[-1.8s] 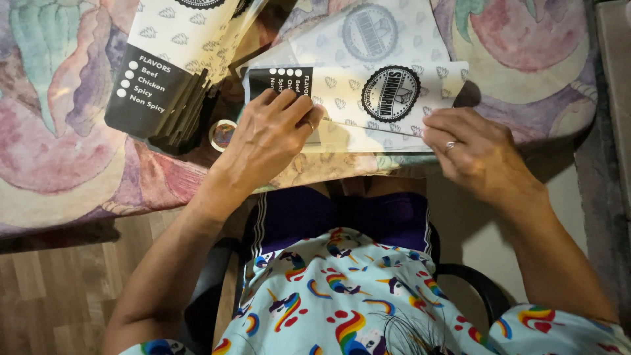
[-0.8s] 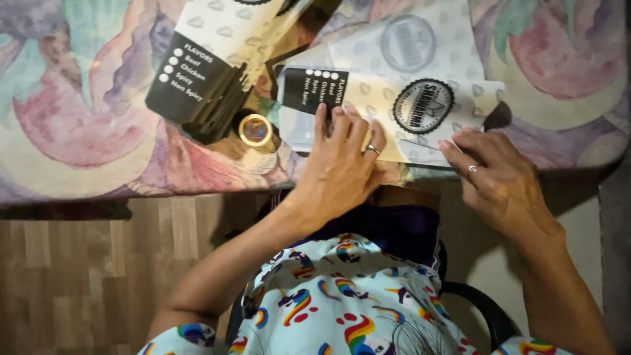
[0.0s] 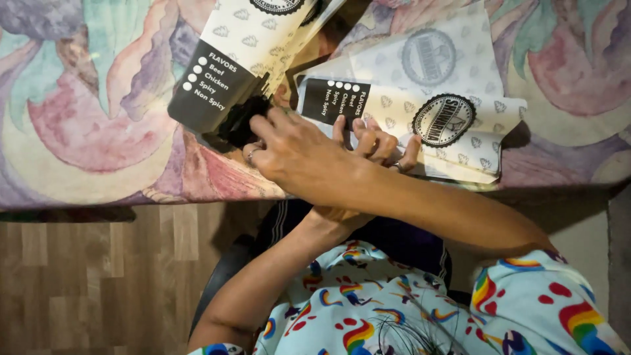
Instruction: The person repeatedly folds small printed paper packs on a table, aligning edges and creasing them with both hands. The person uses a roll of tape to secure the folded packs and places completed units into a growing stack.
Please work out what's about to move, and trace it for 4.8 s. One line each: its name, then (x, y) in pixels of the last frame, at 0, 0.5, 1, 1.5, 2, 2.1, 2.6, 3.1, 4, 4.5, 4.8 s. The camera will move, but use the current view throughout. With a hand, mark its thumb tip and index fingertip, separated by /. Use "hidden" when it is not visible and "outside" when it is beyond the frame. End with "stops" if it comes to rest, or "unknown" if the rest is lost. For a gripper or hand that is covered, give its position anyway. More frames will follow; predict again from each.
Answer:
folded printed shawarma paper wrapper: (406, 116) (400, 131) (412, 133) (400, 113) (402, 109) (403, 111) (421, 117) (403, 113) (410, 116) stops
small round white-rimmed jar: (339, 117) (378, 103) hidden hidden hidden (507, 98) (501, 95) (494, 92) (551, 102) (474, 160) (506, 149)
left hand: (380, 141)/(407, 148) (415, 202)/(419, 147) (413, 197)/(415, 157) (418, 200)/(420, 141) (415, 196)/(418, 136) (417, 196)/(420, 139) (412, 196)/(414, 155) (417, 196)/(419, 138) (411, 185)/(423, 140) (381, 144)/(419, 135) (374, 147)/(403, 135)
right hand: (261, 156)/(268, 156) (374, 120)/(372, 102) (353, 98)/(321, 85) (438, 116)/(439, 97) (441, 98)/(438, 84) (496, 114)/(506, 103) (323, 105)/(312, 108) (482, 105)/(493, 94) (541, 108)/(549, 96) (460, 170)/(468, 160) (527, 156)/(527, 157)

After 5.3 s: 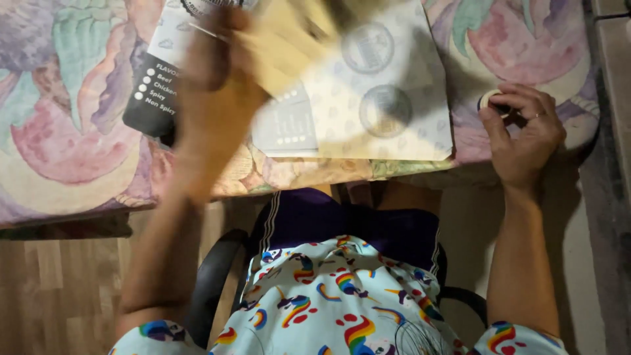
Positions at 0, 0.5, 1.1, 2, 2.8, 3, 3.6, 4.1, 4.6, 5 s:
folded printed shawarma paper wrapper: (281, 44) (198, 43) (198, 49) (183, 57) stops
left hand: (238, 42)/(249, 27) (217, 81)/(171, 50) (222, 86)/(156, 18) (282, 160)/(253, 90) (282, 159)/(249, 83) (281, 159)/(252, 92) (271, 161)/(251, 92) (274, 157)/(259, 125) stops
right hand: (487, 104)/(494, 99) (485, 103)/(493, 98) (397, 159)/(404, 128) (420, 166)/(445, 121) (421, 167)/(439, 116) (421, 169)/(438, 118) (428, 161)/(439, 130) (429, 156)/(439, 140) (425, 161)/(436, 149) (425, 160)/(441, 147)

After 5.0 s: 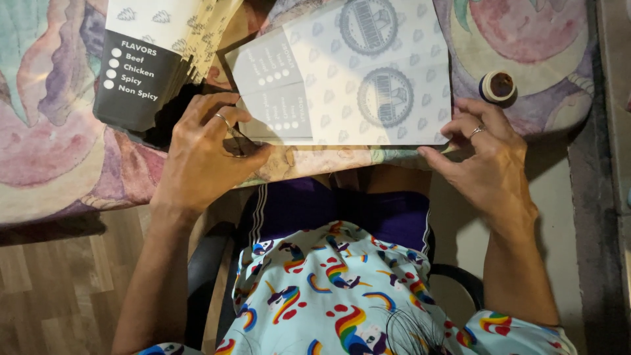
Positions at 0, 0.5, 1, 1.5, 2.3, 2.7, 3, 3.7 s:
right hand: (427, 145)/(444, 132) (427, 144)/(443, 136) (355, 148)/(356, 131) (348, 142)/(351, 133) (345, 144)/(354, 133) (349, 143)/(351, 130) (350, 142)/(351, 130) (349, 135)/(355, 129)

